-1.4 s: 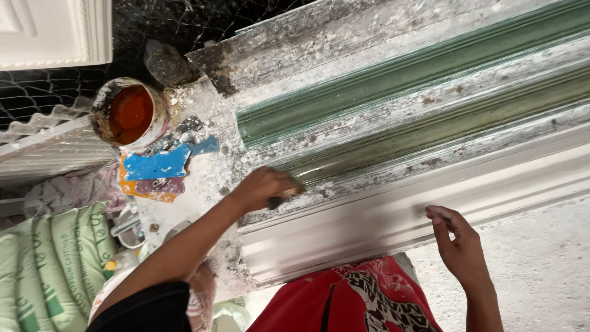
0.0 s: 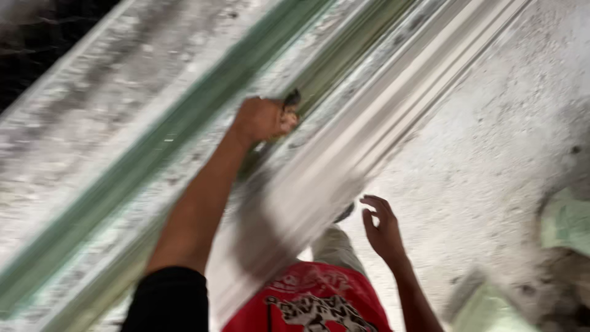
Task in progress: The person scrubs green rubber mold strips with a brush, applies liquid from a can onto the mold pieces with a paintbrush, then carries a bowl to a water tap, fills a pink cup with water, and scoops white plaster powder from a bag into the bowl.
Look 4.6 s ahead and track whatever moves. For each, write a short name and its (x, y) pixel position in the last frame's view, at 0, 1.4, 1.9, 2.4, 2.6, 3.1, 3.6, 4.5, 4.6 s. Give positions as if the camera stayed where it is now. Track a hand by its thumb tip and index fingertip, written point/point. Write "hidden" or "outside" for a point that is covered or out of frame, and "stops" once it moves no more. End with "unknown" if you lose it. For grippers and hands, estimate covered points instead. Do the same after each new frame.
paintbrush with black handle: (289, 111) outside outside outside outside outside (293, 71) (107, 287) (85, 310)
left hand: (293, 126)/(275, 119) outside outside outside outside outside (294, 77)/(286, 68) (107, 293)/(98, 273) (86, 319)/(78, 297)
right hand: (365, 212)/(363, 202) outside outside outside outside outside (397, 65)/(383, 53) (226, 207)/(215, 196) (219, 220)/(209, 207)

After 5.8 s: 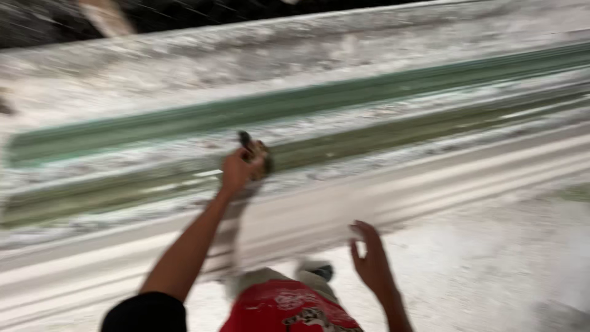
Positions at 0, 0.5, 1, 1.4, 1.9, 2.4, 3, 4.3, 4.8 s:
paintbrush with black handle: (254, 152) (396, 123) (494, 110) (549, 105) outside outside (505, 76) (191, 130) (84, 153)
left hand: (267, 156)/(257, 149) (415, 124)/(399, 117) (513, 114)/(492, 106) (572, 106)/(547, 102) outside outside (510, 77)/(511, 63) (191, 135)/(191, 115) (86, 165)/(81, 137)
right hand: (353, 240)/(354, 225) (483, 258)/(482, 246) (570, 223)/(567, 212) outside outside outside outside (318, 207)/(312, 205) (248, 220)/(242, 212)

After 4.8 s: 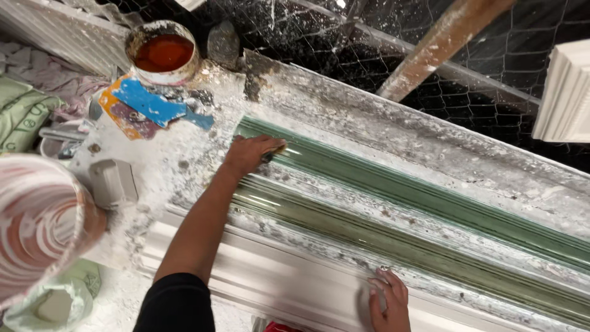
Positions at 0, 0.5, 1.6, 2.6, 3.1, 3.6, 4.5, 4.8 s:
paintbrush with black handle: (274, 152) (232, 124) (485, 193) outside outside outside outside (582, 242)
left hand: (268, 161)/(282, 140) (231, 136)/(235, 126) (473, 200)/(459, 187) outside outside outside outside (562, 233)/(549, 230)
right hand: (373, 291)/(371, 281) (396, 317)/(397, 307) outside outside outside outside outside outside

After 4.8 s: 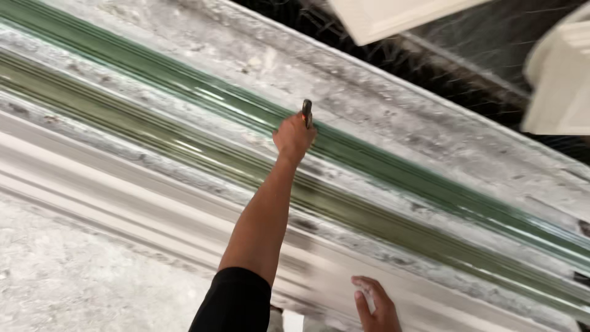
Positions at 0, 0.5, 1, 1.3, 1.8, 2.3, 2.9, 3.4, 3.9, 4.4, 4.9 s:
paintbrush with black handle: (307, 118) (190, 62) outside outside outside outside outside outside outside hidden hidden
left hand: (313, 121)/(307, 120) (206, 82)/(204, 78) (57, 19)/(47, 7) outside outside outside outside outside outside outside outside
right hand: (357, 290)/(355, 279) (271, 230)/(272, 222) (158, 137)/(163, 134) (94, 124)/(101, 119) (24, 93)/(43, 94) outside/(2, 70) outside outside outside outside outside

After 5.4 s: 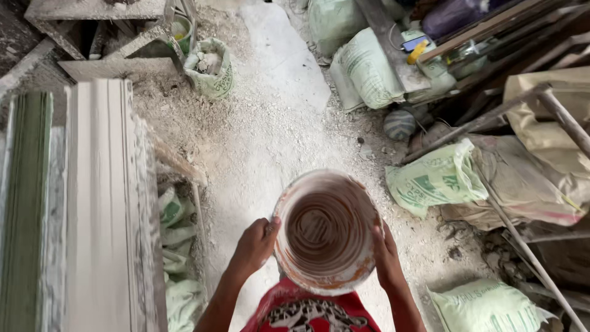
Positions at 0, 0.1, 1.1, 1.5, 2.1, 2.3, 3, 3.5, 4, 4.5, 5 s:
plaster-streaked orange bucket: (325, 232) (314, 208) outside outside outside outside outside outside outside outside outside
left hand: (278, 220)/(269, 239) (267, 200)/(260, 220) outside outside outside outside outside outside outside outside outside
right hand: (377, 228)/(372, 214) (366, 201)/(362, 188) outside outside outside outside outside outside outside outside outside

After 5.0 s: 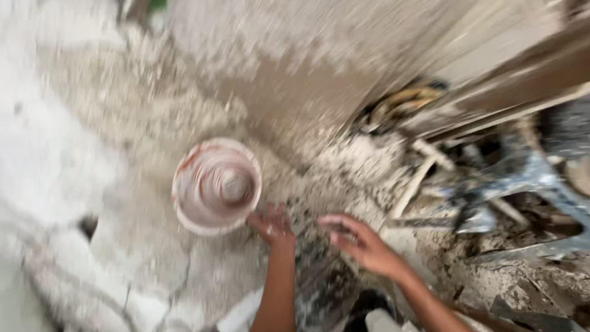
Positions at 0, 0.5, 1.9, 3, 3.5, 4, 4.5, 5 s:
pink plastic cup with handle: outside outside (399, 183) (400, 175) (387, 176) (391, 174) stops
black water tap handle: hidden (453, 196) (443, 174) stops
left hand: (250, 207)/(262, 204) outside (368, 208)/(357, 212) (371, 204)/(362, 213) (359, 202)/(355, 215) (365, 203)/(360, 216) (367, 203)/(357, 216) (369, 214)/(362, 220)
right hand: (332, 237)/(320, 224) (465, 242)/(473, 208) (462, 177)/(454, 154) (467, 182)/(451, 162) stops

